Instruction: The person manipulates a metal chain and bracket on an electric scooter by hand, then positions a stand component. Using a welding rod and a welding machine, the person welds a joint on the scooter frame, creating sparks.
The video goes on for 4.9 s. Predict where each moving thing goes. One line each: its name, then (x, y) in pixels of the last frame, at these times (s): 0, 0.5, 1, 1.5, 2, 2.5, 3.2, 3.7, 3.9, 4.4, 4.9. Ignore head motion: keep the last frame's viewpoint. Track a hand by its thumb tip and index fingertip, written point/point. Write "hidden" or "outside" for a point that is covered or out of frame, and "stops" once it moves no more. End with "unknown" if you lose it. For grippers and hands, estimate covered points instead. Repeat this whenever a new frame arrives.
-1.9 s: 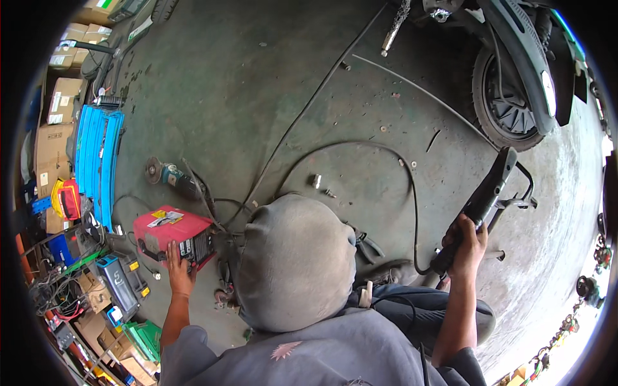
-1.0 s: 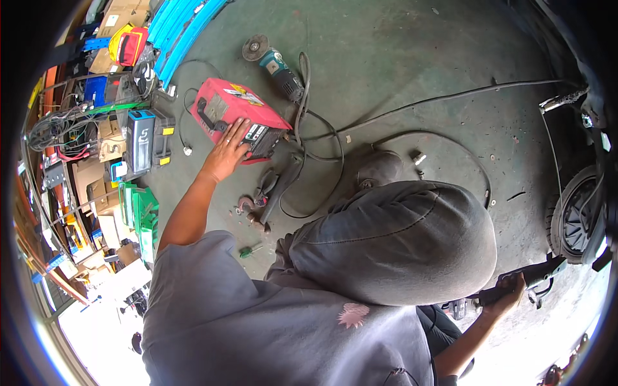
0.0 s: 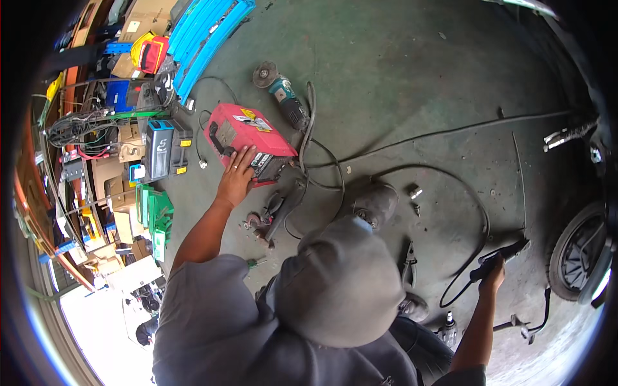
red welding machine: (249, 141) (249, 141) (249, 141) (249, 141) (252, 152) (275, 166) (288, 158) (291, 157) stops
black electrode holder with welding rod: (500, 259) (495, 252) (447, 239) stops
welding cable with brass plug: (301, 166) (301, 166) (301, 166) (308, 154) (333, 156) (366, 166) (347, 189) (322, 186) (317, 184) (331, 181) (336, 185)
left hand: (252, 179)/(251, 175) (218, 125)/(214, 130) (217, 128)/(218, 120) (214, 140)/(204, 138) (230, 163)/(228, 155) (227, 151)/(224, 161) (227, 148)/(233, 151) (227, 149)/(233, 150) (229, 149)/(234, 151) stops
right hand: (501, 255)/(494, 258) (510, 248)/(509, 257) (448, 212)/(452, 217) (308, 150)/(306, 147) (341, 152)/(340, 145) (358, 177)/(361, 155) (343, 200)/(342, 182) (326, 194)/(320, 178) (323, 191)/(316, 177) (326, 188)/(338, 184) (346, 198)/(352, 182)

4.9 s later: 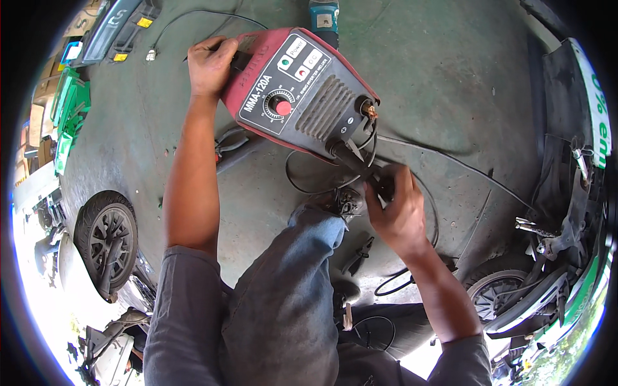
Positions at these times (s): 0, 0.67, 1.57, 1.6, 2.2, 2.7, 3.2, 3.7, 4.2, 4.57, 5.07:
red welding machine: (299, 94) (304, 97) (291, 88) (289, 81) (245, 41) (255, 33) stops
welding cable with brass plug: (351, 160) (354, 164) (329, 152) (326, 145) (279, 94) stops
left hand: (232, 41)/(229, 52) (236, 46)/(228, 57) (244, 36)/(229, 46) (243, 28)/(227, 37) (222, 16)/(209, 19) (245, 66)/(231, 38) (197, 3)/(176, 17) (189, 7)/(168, 16) (178, 24)/(166, 37) (240, 77)/(257, 78) (246, 57)/(249, 70)
right hand: (369, 185)/(382, 170) (377, 177)/(377, 185) (322, 156)/(337, 153) (316, 151)/(331, 145) (300, 193)/(307, 184) (370, 197)/(372, 180) (383, 246)/(382, 238) (389, 246)/(387, 240) (390, 252)/(389, 246) (395, 270)/(391, 270) (378, 274)/(375, 273)

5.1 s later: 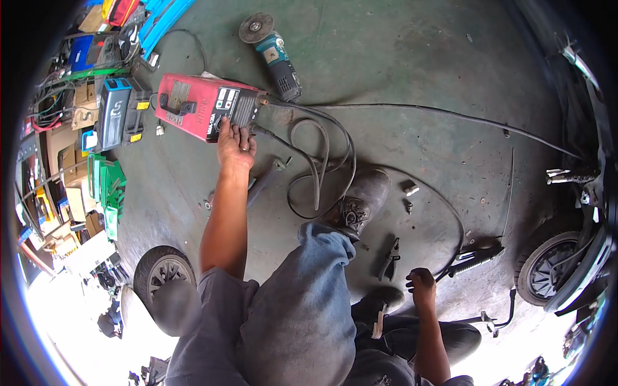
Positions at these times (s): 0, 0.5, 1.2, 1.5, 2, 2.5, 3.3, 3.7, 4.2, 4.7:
black electrode holder with welding rod: (475, 259) (475, 259) (495, 295) (511, 307) (503, 294) (510, 300) (506, 299) (510, 303) (508, 300) (513, 298)
left hand: (223, 116)/(233, 124) (210, 107)/(222, 112) (546, 264)/(565, 240) (480, 359)/(500, 333) (414, 303)/(433, 291) (406, 298)/(428, 287) (411, 298)/(434, 290) (400, 294)/(421, 283) stops
right hand: (414, 273)/(412, 273) (455, 284)/(449, 284) (487, 288)/(483, 289) (509, 301)/(498, 301) (503, 287)/(493, 287) (509, 293)/(498, 294) (504, 293)/(494, 294) (510, 297)/(499, 296) (507, 293)/(496, 295) (512, 292)/(500, 293)

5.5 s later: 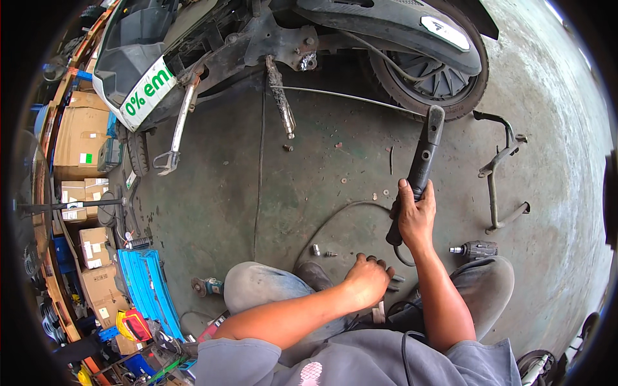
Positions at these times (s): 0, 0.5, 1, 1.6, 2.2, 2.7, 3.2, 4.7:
black electrode holder with welding rod: (418, 171) (420, 167) (426, 176) (443, 208) (427, 237) (426, 225) (417, 213) (426, 229)
left hand: (376, 295)/(384, 271) (376, 294)/(385, 271) (381, 293)/(389, 271) (400, 335)/(412, 313) (370, 350)/(380, 330) (234, 240)/(235, 230) (219, 250)/(218, 242) (349, 337)/(351, 327)
right hand: (402, 179)/(409, 190) (405, 175)/(412, 186) (409, 191)/(419, 201) (421, 233)/(429, 226) (409, 259)/(421, 256) (413, 254)/(427, 249) (403, 247)/(419, 243) (409, 254)/(421, 252)

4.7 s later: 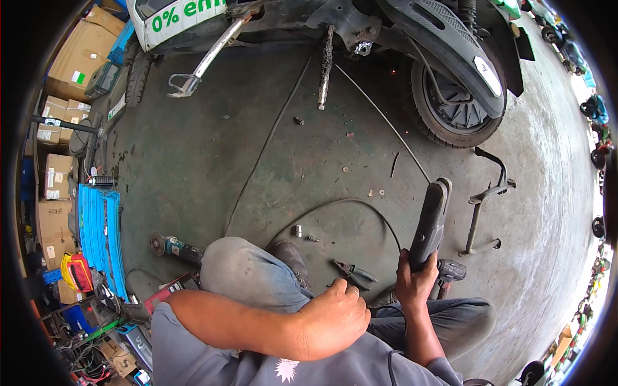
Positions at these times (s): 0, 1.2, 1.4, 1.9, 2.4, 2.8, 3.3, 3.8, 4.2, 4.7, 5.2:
black electrode holder with welding rod: (427, 232) (414, 249) (421, 237) (419, 247) (426, 223) (414, 231) (455, 212) (435, 247) (439, 224) (433, 240) (441, 241)
right hand: (406, 252)/(416, 252) (395, 270)/(408, 263) (400, 260)/(411, 259) (398, 267)/(407, 265) (404, 246)/(413, 246) (399, 254)/(402, 259) (436, 240)/(449, 240) (420, 271)/(435, 262) (422, 253)/(438, 251) (418, 267)/(430, 262) (423, 266)/(438, 263)

